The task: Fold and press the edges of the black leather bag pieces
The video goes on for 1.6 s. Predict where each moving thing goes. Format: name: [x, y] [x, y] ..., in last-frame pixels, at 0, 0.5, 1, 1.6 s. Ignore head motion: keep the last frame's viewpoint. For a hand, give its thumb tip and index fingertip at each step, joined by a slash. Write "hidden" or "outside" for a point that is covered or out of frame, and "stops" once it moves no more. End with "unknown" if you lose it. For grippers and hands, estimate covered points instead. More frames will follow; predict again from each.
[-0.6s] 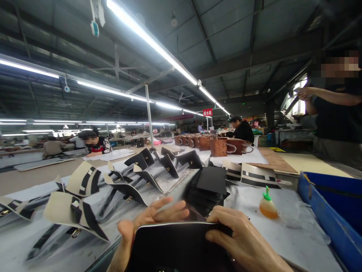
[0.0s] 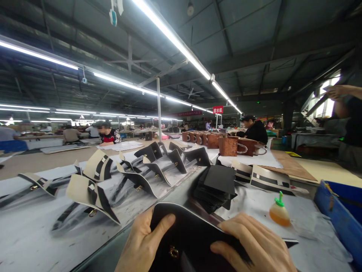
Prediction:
black leather bag panel: [189, 242] [195, 250] [193, 247] [187, 241]
left hand: [172, 212]/[176, 209] [174, 225]/[176, 240] [185, 224]/[184, 223] [145, 209]/[142, 219]
right hand: [219, 235]/[220, 233] [211, 223]/[218, 243] [201, 218]/[209, 239] [235, 230]/[231, 224]

